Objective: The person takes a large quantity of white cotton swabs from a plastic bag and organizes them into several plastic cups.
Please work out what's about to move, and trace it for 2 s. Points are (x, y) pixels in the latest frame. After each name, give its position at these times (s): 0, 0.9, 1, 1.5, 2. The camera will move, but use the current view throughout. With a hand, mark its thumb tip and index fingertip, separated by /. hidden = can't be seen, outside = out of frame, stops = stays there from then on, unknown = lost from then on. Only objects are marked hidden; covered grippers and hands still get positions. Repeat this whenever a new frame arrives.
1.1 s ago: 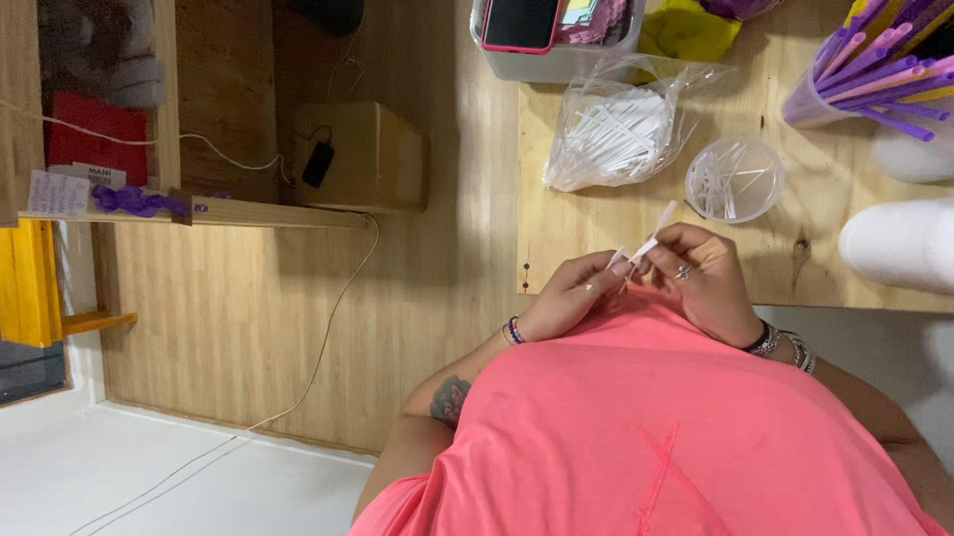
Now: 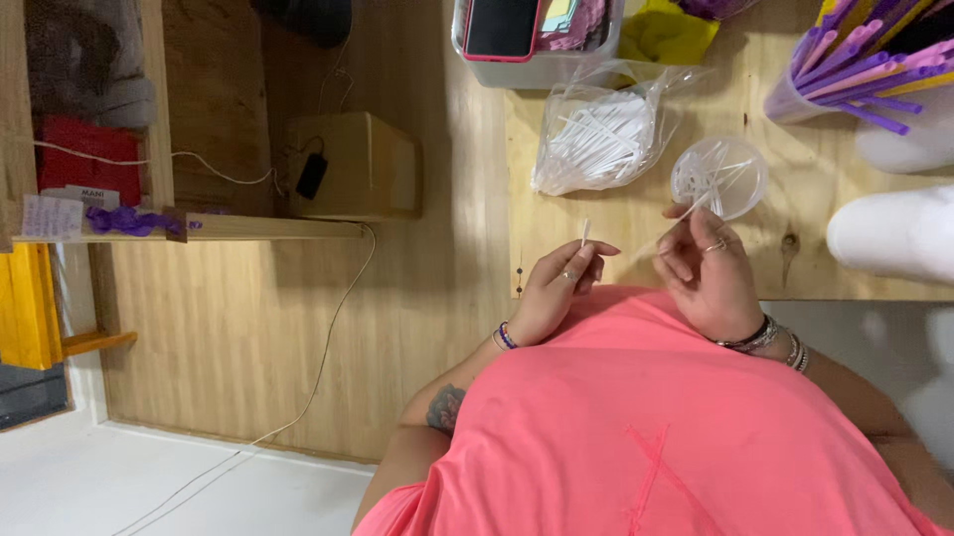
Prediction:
clear plastic cup with cotton swabs: (718, 177) (718, 177) (717, 177) (688, 248) (702, 245)
left hand: (588, 248)/(612, 253) (685, 198)/(722, 168) (655, 213)/(679, 194) (529, 249)/(555, 240) (551, 226)/(564, 213)
right hand: (682, 215)/(664, 223) (709, 235)/(753, 163) (688, 223)/(751, 138) (699, 266)/(692, 197) (704, 269)/(702, 197)

